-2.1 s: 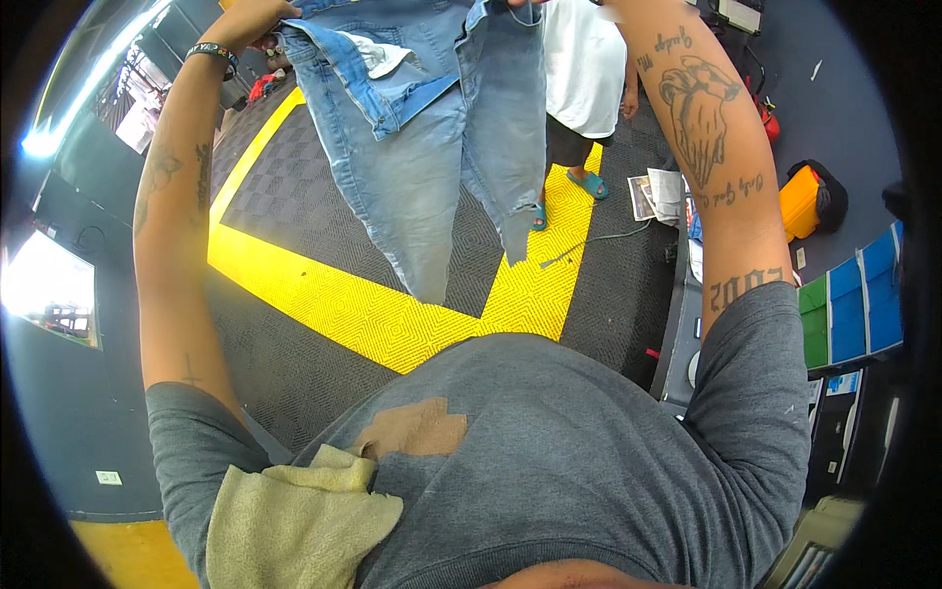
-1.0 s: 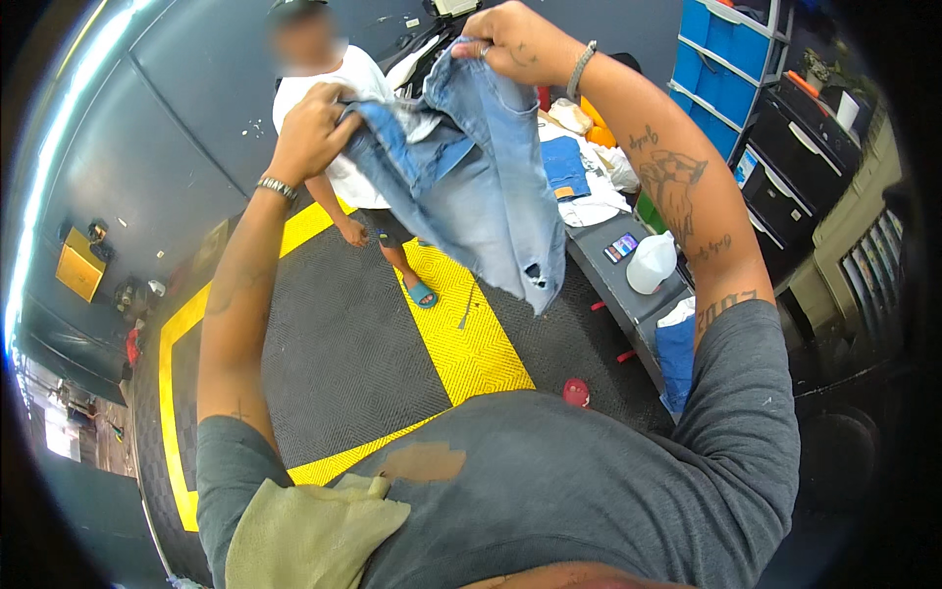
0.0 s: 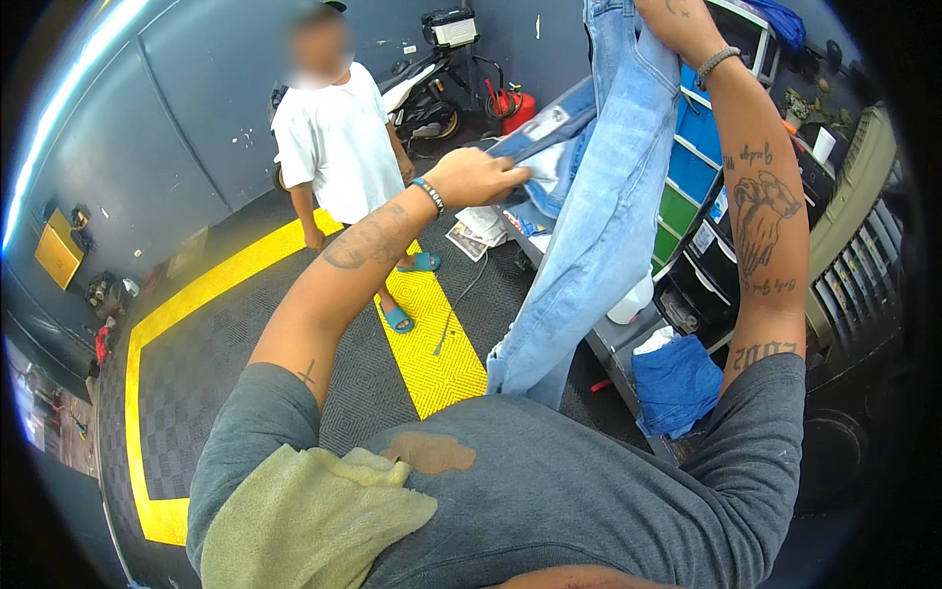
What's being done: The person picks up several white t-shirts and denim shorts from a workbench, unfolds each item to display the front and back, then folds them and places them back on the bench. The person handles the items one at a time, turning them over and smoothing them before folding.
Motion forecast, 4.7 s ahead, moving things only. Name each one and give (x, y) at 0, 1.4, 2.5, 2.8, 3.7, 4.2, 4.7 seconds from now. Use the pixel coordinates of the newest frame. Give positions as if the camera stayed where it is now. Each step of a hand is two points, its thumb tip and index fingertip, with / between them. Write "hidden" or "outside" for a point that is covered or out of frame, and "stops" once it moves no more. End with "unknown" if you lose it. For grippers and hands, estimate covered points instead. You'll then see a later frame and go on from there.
light blue ripped jeans: (603, 206) (509, 212) (397, 243) (427, 246) (442, 229) (475, 225) (479, 237)
left hand: (498, 191)/(523, 173) (441, 119)/(436, 132) (327, 134)/(334, 145) (355, 144)/(361, 155) (374, 115)/(383, 114) (414, 93)/(408, 109) (437, 119)/(406, 123)
right hand: outside (515, 81)/(518, 80) (360, 120)/(362, 106) (373, 133)/(372, 121) (404, 121)/(407, 106) (429, 102)/(429, 88) (426, 117)/(410, 104)

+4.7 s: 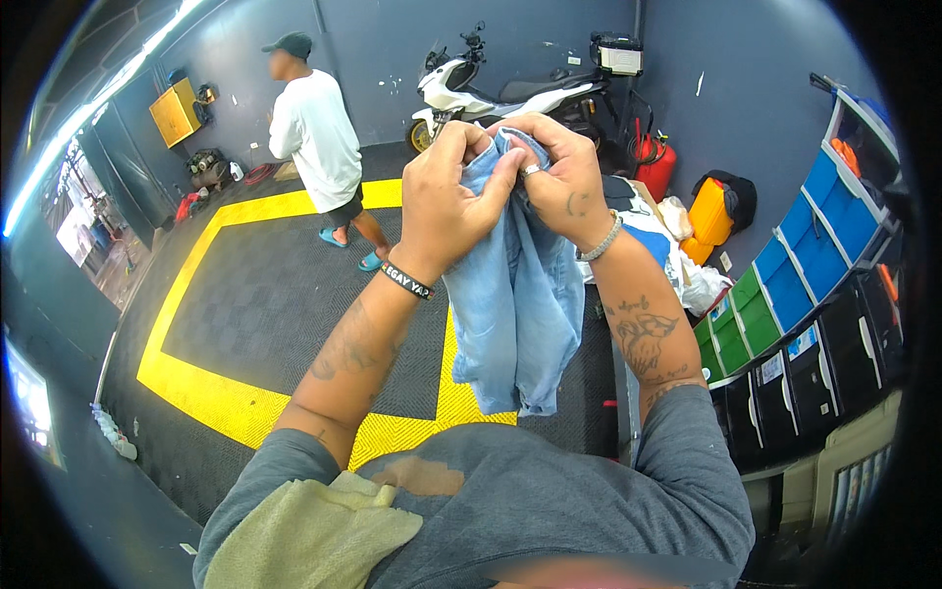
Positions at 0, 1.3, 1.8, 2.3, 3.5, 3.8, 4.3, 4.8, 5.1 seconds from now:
light blue ripped jeans: (515, 287) (512, 320) (516, 330) (517, 335) (513, 367) (453, 361) (404, 351) (412, 259) (419, 227)
left hand: (516, 156)/(486, 150) (494, 206)/(472, 156) (499, 224)/(486, 177) (488, 253)/(497, 260) (474, 341)/(458, 335) (433, 354)/(408, 340) (372, 353)/(357, 332) (295, 202)/(268, 197) (300, 131)/(271, 127)
right hand: (511, 149)/(500, 130) (514, 202)/(516, 194) (515, 210)/(517, 199) (504, 257)/(507, 250) (545, 330)/(565, 315) (585, 253)/(599, 248) (471, 302)/(463, 289) (482, 140)/(489, 119) (521, 76)/(526, 68)

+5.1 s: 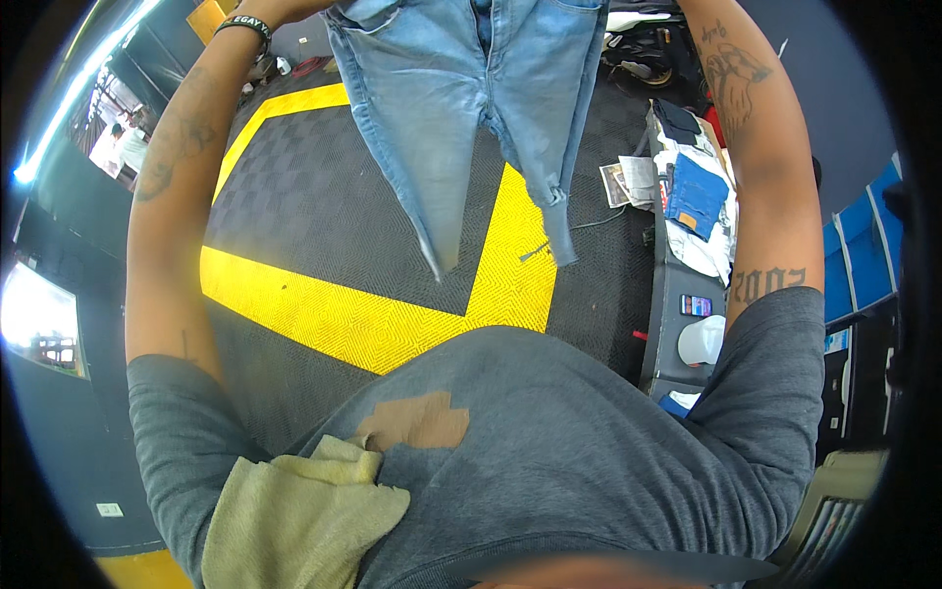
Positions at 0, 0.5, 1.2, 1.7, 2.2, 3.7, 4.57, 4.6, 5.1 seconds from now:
light blue ripped jeans: (471, 91) (476, 99) (474, 106) (470, 108) (476, 118) (622, 177) (764, 200) (753, 203) (707, 215)
left hand: outside outside outside outside (384, 13)/(357, 25) (642, 158)/(650, 157) (706, 162)/(720, 144) (704, 171)/(718, 157) (663, 189)/(661, 191)
right hand: outside outside outside outside outside (624, 166)/(636, 174) (825, 206)/(835, 233) (817, 224)/(826, 249) (748, 271)/(751, 275)

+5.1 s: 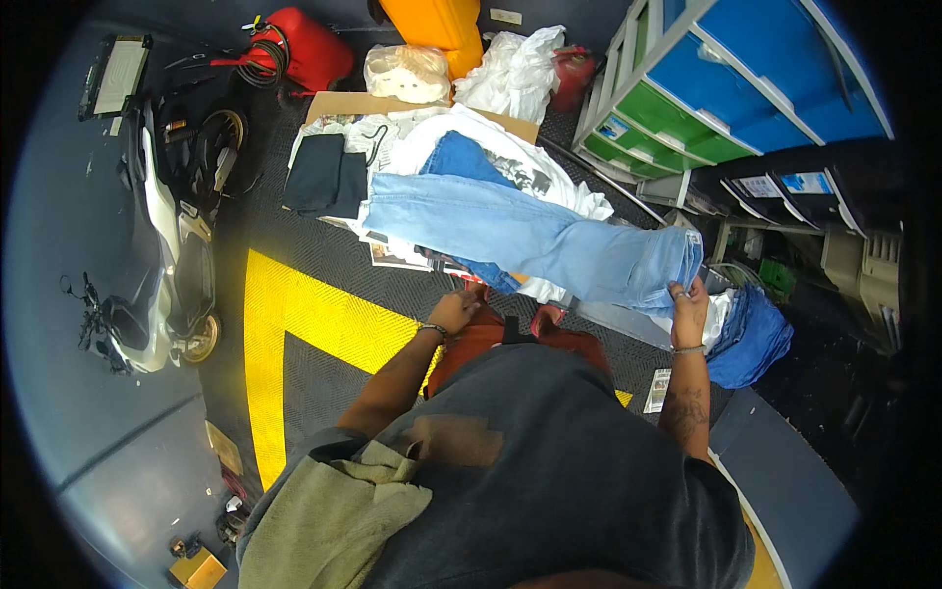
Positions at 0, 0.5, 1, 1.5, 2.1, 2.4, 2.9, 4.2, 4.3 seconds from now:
light blue ripped jeans: (530, 239) (447, 207) (448, 216) (319, 214) (488, 228) (467, 203) (466, 211) stops
dark blue jeans: (751, 339) (751, 339) (751, 339) (751, 339) (751, 339) (751, 339) (751, 339) (645, 566) (642, 563)
left hand: (479, 303)/(476, 296) (375, 198)/(386, 209) (405, 243)/(408, 255) (317, 226)/(333, 210) (425, 280)/(425, 269) (413, 281)/(409, 281) (476, 268)/(476, 272) (665, 466)/(679, 465) (662, 468)/(672, 466)
right hand: (671, 285)/(673, 271) (422, 214)/(442, 194) (494, 222)/(506, 220) (327, 228)/(330, 174) (548, 271)/(559, 269) (423, 237)/(421, 202) (645, 342)/(660, 349) outside outside

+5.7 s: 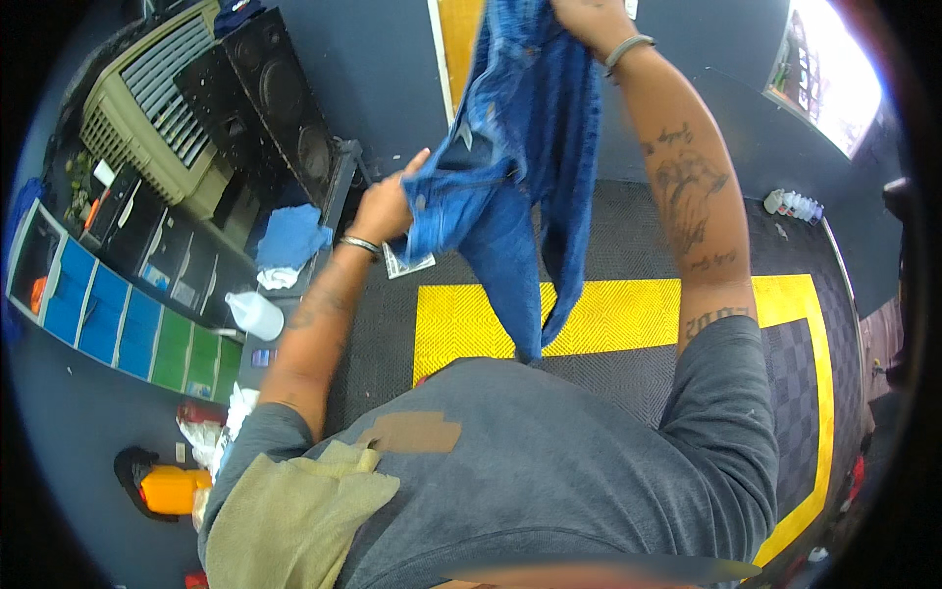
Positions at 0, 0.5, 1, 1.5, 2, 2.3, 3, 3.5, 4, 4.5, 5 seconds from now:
dark blue jeans: (515, 177) (526, 111) (454, 114) (433, 115) (523, 159) (524, 176) (443, 220) (401, 216) (436, 207) (491, 229) (507, 220)
left hand: (416, 202)/(423, 152) outside outside outside (425, 120)/(411, 141) (419, 128)/(421, 134) (415, 76)/(414, 78) (387, 62)/(384, 71) (399, 65)/(401, 72) (479, 56)/(479, 68) (489, 77)/(496, 80)
right hand: outside outside outside outside outside outside (548, 121)/(527, 106) (492, 181)/(469, 171) (438, 100)/(429, 92) (498, 67)/(505, 56) (504, 76)/(501, 70)

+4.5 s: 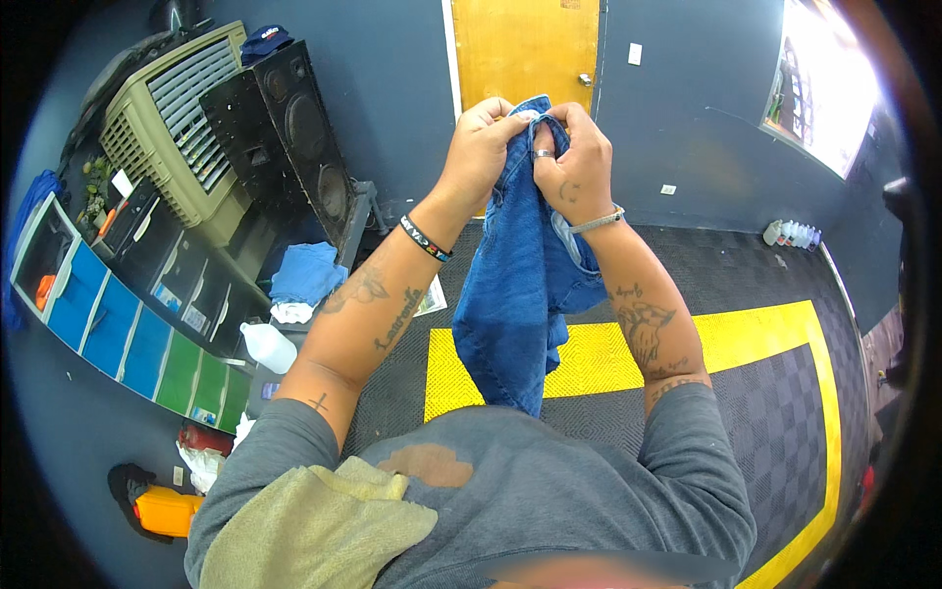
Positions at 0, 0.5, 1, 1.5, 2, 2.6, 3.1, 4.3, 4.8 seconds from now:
dark blue jeans: (518, 272) (537, 265) (514, 277) (505, 303) (509, 308) (493, 330) (527, 331) (468, 174) (489, 209)
left hand: (526, 114)/(526, 124) (536, 134)/(540, 136) (518, 146)/(526, 147) (526, 180)/(531, 186) (518, 220)/(526, 228) (507, 252)/(521, 254) (463, 379)/(458, 368) (358, 48)/(334, 43) (340, 32)/(316, 34)
right hand: (544, 125)/(550, 115) (550, 134)/(546, 128) (538, 134)/(543, 131) (527, 159)/(540, 161) (506, 214)/(537, 202) (516, 260)/(535, 248) (564, 269)/(584, 252) (631, 96)/(631, 59) unknown

